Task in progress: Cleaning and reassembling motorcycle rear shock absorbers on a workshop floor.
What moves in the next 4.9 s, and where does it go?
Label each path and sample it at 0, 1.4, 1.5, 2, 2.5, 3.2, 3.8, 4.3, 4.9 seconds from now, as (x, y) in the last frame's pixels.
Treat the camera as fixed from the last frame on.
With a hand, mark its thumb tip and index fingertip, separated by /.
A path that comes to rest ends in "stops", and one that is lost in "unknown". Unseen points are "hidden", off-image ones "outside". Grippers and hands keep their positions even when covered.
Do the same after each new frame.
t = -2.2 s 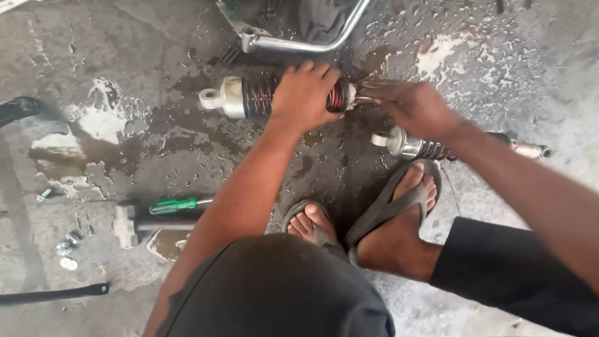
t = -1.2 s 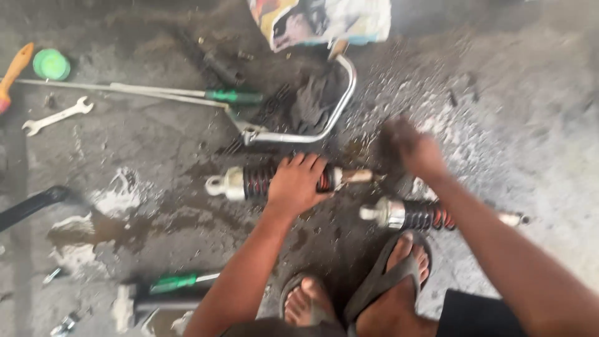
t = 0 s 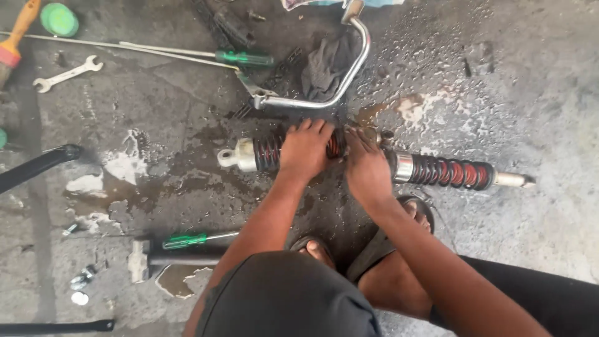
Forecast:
dark piece of sandpaper: (363, 140) (411, 115) (403, 122) (365, 147) (361, 150) (357, 140) (364, 145) (359, 155) (360, 154)
left hand: (329, 159)/(326, 129) (333, 164)/(324, 130) (334, 162)/(326, 130) (330, 165)/(324, 135) (329, 169)/(324, 134) (335, 168)/(325, 134) stops
right hand: (355, 149)/(349, 132) (402, 114)/(399, 102) (404, 121)/(401, 111) (360, 144)/(362, 145) (364, 144)/(364, 139) (352, 141)/(354, 142) (365, 143)/(364, 139) (364, 172)/(360, 158) (361, 164)/(357, 150)

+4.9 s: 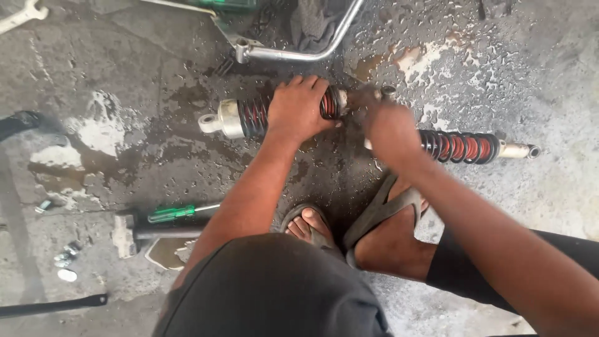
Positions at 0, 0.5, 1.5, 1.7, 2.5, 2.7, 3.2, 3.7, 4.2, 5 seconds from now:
dark piece of sandpaper: (365, 105) (360, 104) (361, 103) (357, 106) (371, 102) (363, 110) (370, 92) (385, 78) (364, 97) (360, 93)
left hand: (333, 127)/(322, 87) (333, 123)/(324, 81) (342, 127)/(324, 84) (338, 128)/(323, 83) (344, 121)/(319, 86) (340, 117)/(319, 85) (342, 120)/(316, 85) (344, 118)/(318, 84) (342, 119)/(320, 83) (340, 115)/(318, 81)
right hand: (365, 117)/(362, 100) (361, 126)/(362, 96) (366, 97)/(371, 103) (354, 113)/(352, 100) (375, 97)/(371, 87) (359, 125)/(358, 118) (387, 84)/(375, 81) (376, 86)/(381, 74) (357, 109)/(356, 84) (353, 108)/(351, 81)

